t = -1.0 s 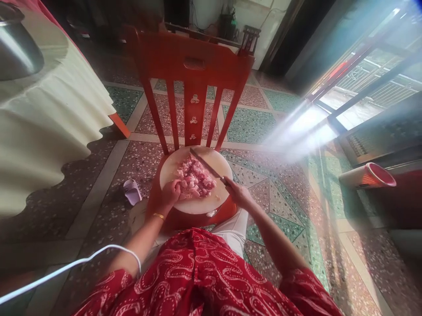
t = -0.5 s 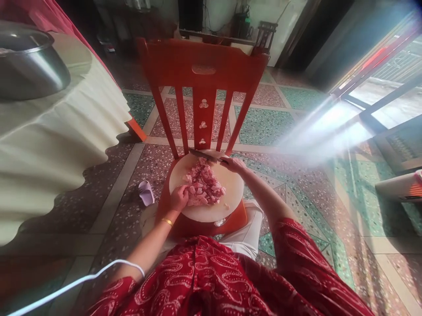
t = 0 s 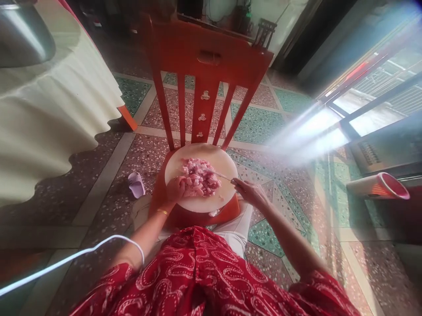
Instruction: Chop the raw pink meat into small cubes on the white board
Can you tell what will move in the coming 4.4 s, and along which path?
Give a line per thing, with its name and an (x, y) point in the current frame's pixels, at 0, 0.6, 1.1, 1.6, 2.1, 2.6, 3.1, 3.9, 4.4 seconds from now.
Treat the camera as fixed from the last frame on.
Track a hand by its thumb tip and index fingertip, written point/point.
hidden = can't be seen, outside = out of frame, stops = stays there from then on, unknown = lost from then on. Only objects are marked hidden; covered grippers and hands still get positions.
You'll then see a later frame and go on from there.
steel cleaver: (215, 174) (202, 166) (207, 156) (208, 172) (220, 168) (219, 144) (209, 151) (206, 165) (213, 150)
left hand: (182, 181)/(185, 179) (182, 181)/(186, 179) (182, 181)/(186, 180) (192, 196)/(190, 179) (203, 177)/(204, 168) (194, 174)/(198, 171) (184, 182)/(187, 180) stops
right hand: (235, 186)/(232, 178) (215, 187)/(213, 174) (220, 183)/(219, 170) (219, 193)/(218, 182) (227, 194)/(226, 183) (227, 185)/(228, 168) (220, 187)/(220, 172) (219, 189)/(217, 176) (224, 184)/(224, 170)

